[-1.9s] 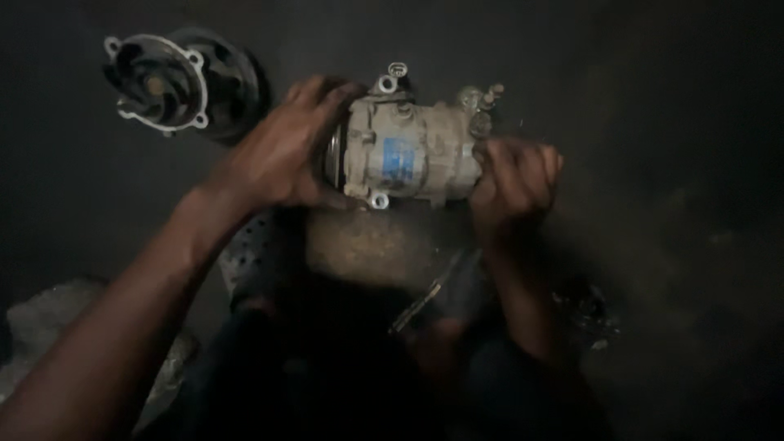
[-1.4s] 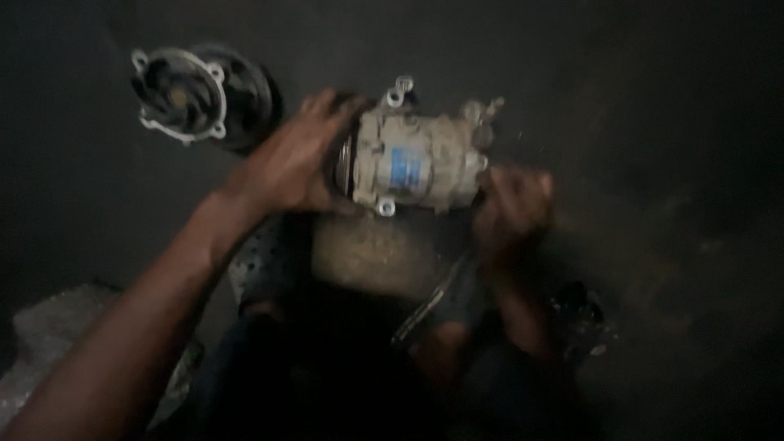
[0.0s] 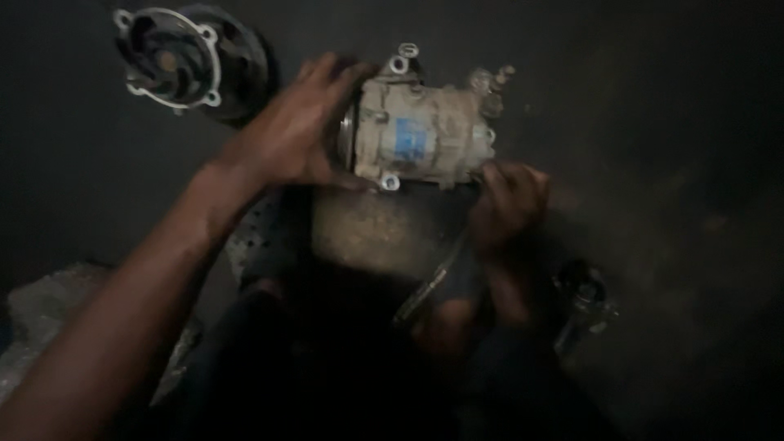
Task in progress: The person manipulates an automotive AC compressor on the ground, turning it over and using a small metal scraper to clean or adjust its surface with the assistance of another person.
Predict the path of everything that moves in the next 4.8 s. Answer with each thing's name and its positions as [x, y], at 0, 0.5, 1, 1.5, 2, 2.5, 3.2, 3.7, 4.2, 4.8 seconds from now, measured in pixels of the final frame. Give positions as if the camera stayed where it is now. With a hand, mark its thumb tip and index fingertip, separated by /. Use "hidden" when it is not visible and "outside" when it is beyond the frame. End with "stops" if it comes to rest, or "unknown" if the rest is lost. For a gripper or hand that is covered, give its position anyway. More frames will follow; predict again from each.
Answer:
small dark metal scraper: [480, 173] hidden hidden hidden [483, 174] [478, 176] [480, 168] [483, 163] [488, 136] [484, 163]
right hand: [489, 182]/[484, 170] [489, 189]/[487, 172] [493, 185]/[487, 173] [493, 188]/[489, 177] [499, 173]/[494, 170] [493, 176]/[486, 170] [496, 177]/[490, 165] [492, 173]/[484, 162] [507, 137]/[502, 128] [495, 162]/[489, 159]

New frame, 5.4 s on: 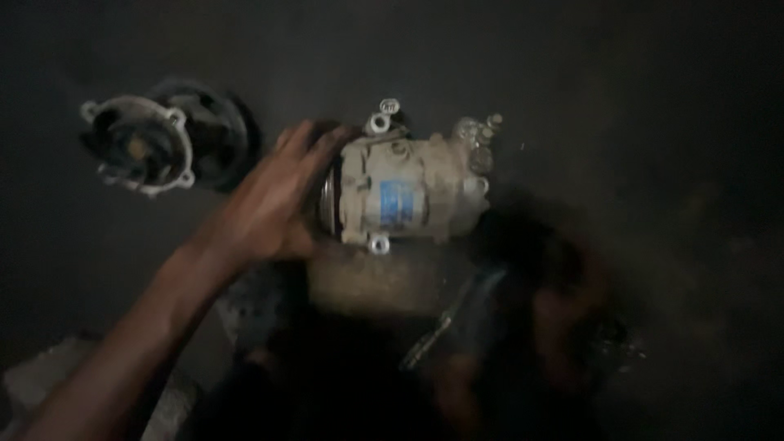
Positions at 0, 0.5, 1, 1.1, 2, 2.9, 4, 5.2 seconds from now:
small dark metal scraper: hidden hidden hidden [770, 289] [431, 226] [417, 220] [406, 212] [431, 158]
left hand: [349, 248]/[354, 124] [349, 255]/[355, 128] [369, 240]/[367, 105] [372, 247]/[368, 107] [372, 262]/[360, 133] [375, 255]/[364, 133] stops
right hand: [553, 244]/[560, 233] [561, 262]/[574, 247] [740, 314]/[771, 283] [727, 312]/[761, 272] [414, 228]/[422, 224] [401, 237]/[404, 233] [402, 218]/[406, 215] [419, 170]/[425, 166]

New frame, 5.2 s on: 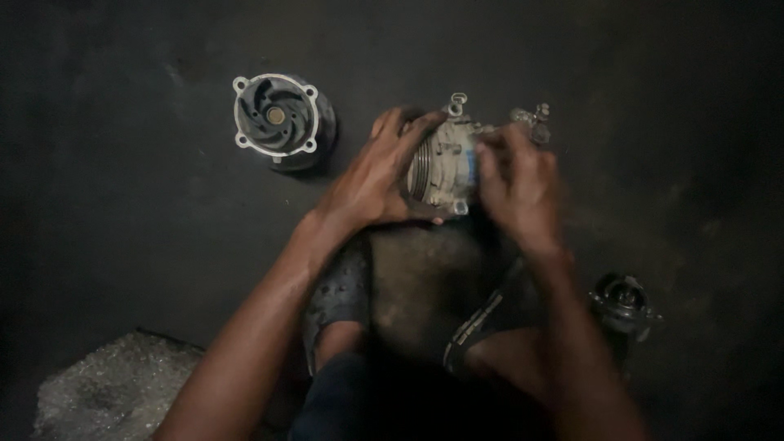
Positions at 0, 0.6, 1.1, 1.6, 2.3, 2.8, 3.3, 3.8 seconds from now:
small dark metal scraper: [486, 141] [473, 130] [524, 160] [519, 163] [511, 167] [512, 174] [521, 168] [514, 174]
left hand: [444, 222]/[443, 113] [445, 220]/[444, 109] [405, 211]/[447, 117] [400, 227]/[442, 129] [434, 225]/[439, 121] [432, 221]/[430, 114] [431, 222]/[427, 115] [438, 226]/[432, 116]
right hand: [478, 150]/[479, 150] [479, 137]/[488, 135] [506, 166]/[512, 165] [500, 169]/[505, 167] [517, 179]/[516, 174] [505, 186]/[511, 176] [512, 178]/[525, 167] [513, 179]/[512, 178]

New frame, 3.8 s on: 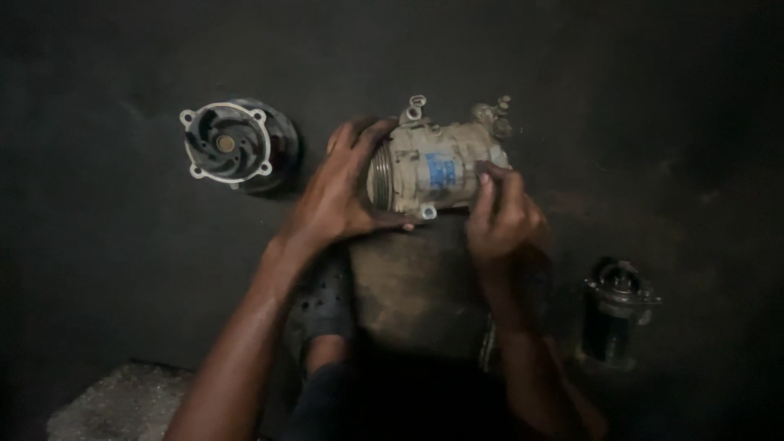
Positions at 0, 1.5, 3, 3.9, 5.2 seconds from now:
small dark metal scraper: [486, 168] [506, 157] [500, 151] [495, 192] [446, 197]
right hand: [485, 174]/[485, 172] [503, 159]/[500, 152] [516, 172]/[513, 145] [501, 208]/[501, 184] [469, 217]/[458, 197]

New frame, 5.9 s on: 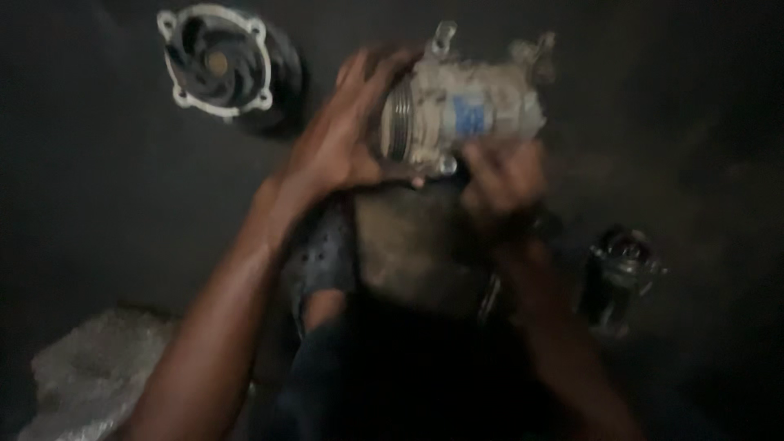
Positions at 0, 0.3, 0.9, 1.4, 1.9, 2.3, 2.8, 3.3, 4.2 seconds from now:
small dark metal scraper: [461, 148] [465, 141] [462, 153] [460, 150] [461, 142] [461, 149] [460, 148] [457, 145] [455, 126]
right hand: [477, 175]/[473, 151] [488, 158]/[479, 133] [487, 167]/[477, 145] [481, 167]/[477, 144] [473, 163]/[474, 140] [472, 162]/[474, 140] [478, 165]/[473, 136] [474, 170]/[471, 135] [473, 158]/[468, 130]

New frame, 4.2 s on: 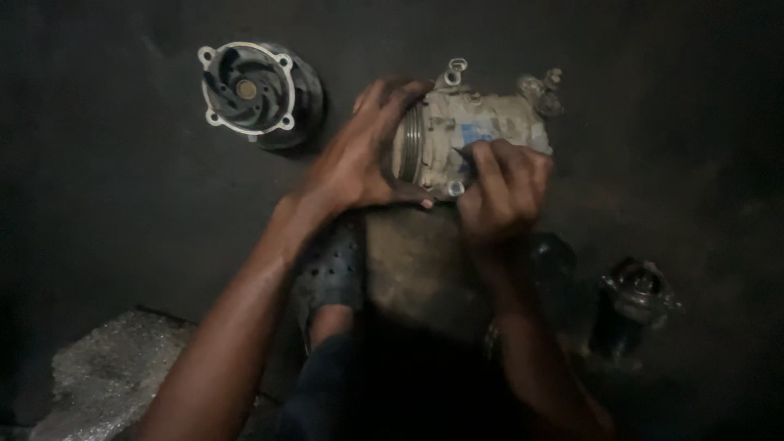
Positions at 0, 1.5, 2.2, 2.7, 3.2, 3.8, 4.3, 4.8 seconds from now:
small dark metal scraper: [464, 153] [458, 131] hidden hidden hidden hidden hidden hidden
left hand: [431, 206]/[429, 84] [432, 204]/[428, 84] [366, 234]/[304, 170] [370, 232]/[359, 204] [368, 230]/[358, 202] [375, 228]/[364, 200] [375, 223]/[362, 195] [386, 239]/[346, 144]
right hand: [482, 185]/[477, 157] [481, 165]/[467, 137] [674, 259]/[676, 253] [513, 304]/[511, 302] [511, 308]/[508, 307] [508, 303]/[504, 304] [508, 303]/[504, 303] [477, 314]/[475, 317]

